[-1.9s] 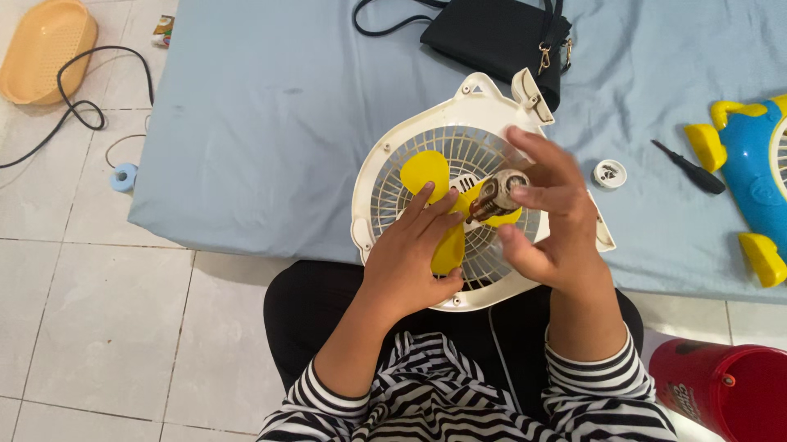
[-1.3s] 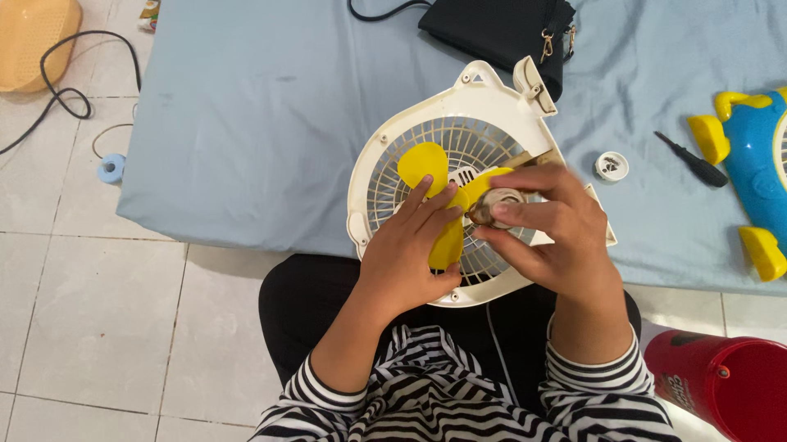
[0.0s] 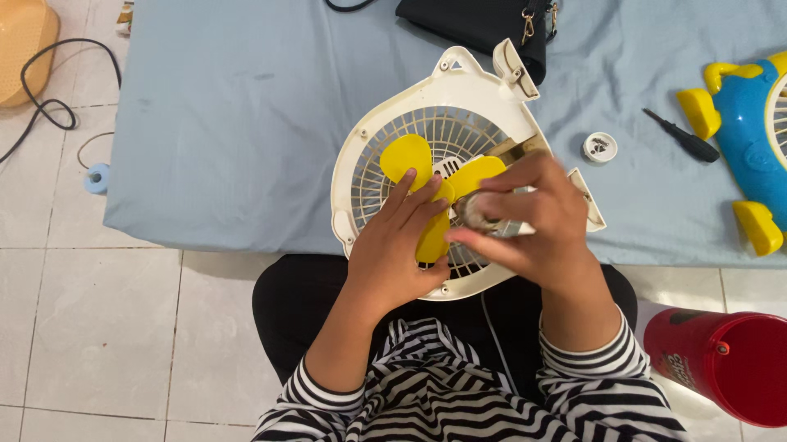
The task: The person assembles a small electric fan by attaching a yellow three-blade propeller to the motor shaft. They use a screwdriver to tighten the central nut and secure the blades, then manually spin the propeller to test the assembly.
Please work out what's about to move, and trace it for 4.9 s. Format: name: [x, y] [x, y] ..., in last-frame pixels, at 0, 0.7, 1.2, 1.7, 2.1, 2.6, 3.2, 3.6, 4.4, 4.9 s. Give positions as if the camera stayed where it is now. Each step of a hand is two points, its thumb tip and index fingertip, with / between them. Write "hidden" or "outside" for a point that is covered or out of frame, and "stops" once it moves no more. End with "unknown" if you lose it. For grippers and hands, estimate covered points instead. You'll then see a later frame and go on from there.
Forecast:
left hand: [441, 261]/[445, 206] [443, 266]/[446, 208] [442, 268]/[445, 210] [441, 266]/[444, 208] [441, 267]/[444, 210] [442, 270]/[442, 212] [384, 220]/[394, 212] [389, 219]/[397, 211] stops
right hand: [441, 242]/[479, 195] [467, 234]/[497, 198] [463, 229]/[502, 202] [461, 227]/[488, 202] [464, 236]/[481, 212] [449, 228]/[474, 197] [466, 227]/[494, 193] [457, 233]/[493, 197] [448, 239]/[484, 204] [443, 235]/[487, 207]

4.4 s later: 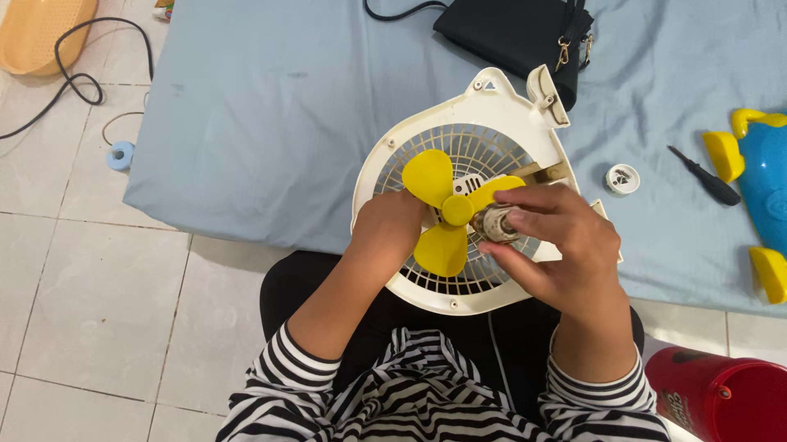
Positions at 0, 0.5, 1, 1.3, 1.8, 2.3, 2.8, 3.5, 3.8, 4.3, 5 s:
screwdriver with a white and brown handle: [497, 223] [495, 223] [487, 230] [491, 228] [480, 236] [478, 228] [487, 232] [474, 236] [477, 236] [462, 241] [473, 245]
right hand: [473, 245]/[516, 214] [468, 241]/[518, 217] [474, 250]/[500, 228] [472, 244]/[499, 220] [455, 246]/[484, 232] [470, 247]/[481, 224] [463, 245]/[500, 231] [453, 250]/[477, 233] [452, 242]/[486, 234] [447, 257]/[462, 239] [451, 243]/[479, 246]

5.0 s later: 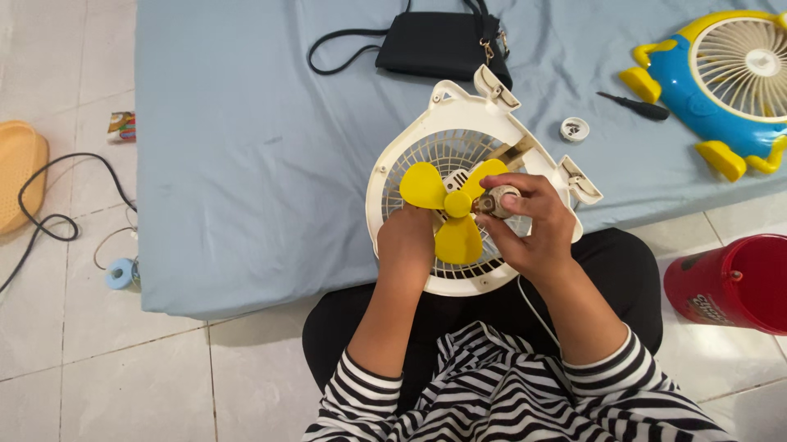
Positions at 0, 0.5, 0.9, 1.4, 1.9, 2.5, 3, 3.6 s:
screwdriver with a white and brown handle: [498, 203] [504, 213] [487, 214] [494, 213] [505, 222] [491, 215] [491, 213] [495, 209]
right hand: [477, 214]/[506, 195] [507, 233]/[513, 210] [489, 238]/[480, 207] [480, 229]/[492, 200] [485, 230]/[507, 205] [496, 243]/[479, 209] [480, 235]/[479, 213] [481, 227]/[486, 206]

